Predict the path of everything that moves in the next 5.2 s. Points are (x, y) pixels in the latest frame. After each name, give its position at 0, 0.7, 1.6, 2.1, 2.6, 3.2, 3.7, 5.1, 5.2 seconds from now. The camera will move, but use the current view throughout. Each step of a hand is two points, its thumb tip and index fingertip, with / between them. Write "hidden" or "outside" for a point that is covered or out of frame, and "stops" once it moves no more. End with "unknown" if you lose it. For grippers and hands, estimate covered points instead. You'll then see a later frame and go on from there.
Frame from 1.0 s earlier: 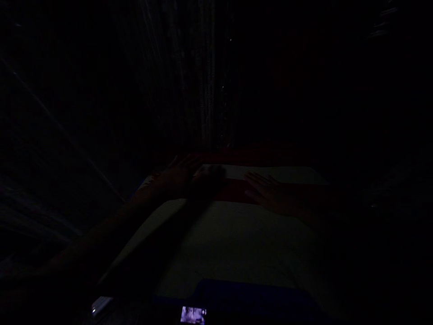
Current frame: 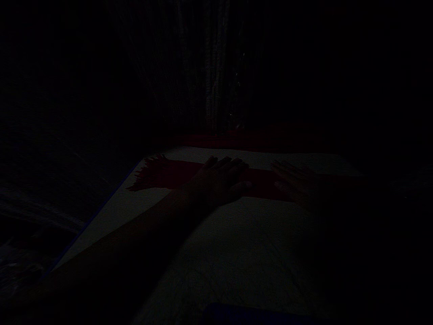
right hand: (273, 183)/(267, 168) (264, 182)/(259, 164) (264, 184)/(260, 164) (262, 184)/(258, 165) (264, 181)/(260, 162) (261, 183)/(256, 165) (260, 183)/(256, 166) (259, 183)/(256, 162) (257, 185)/(253, 166)

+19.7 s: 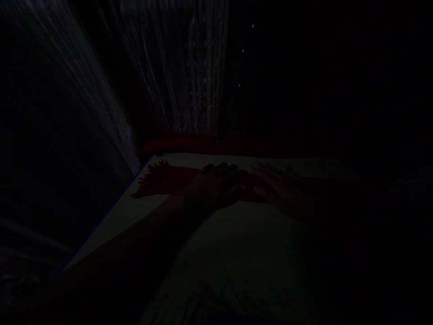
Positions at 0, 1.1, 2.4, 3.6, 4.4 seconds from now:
left hand: (246, 189)/(245, 171) (247, 190)/(245, 172) (247, 189)/(245, 171) (252, 197)/(244, 171) (251, 197)/(244, 171)

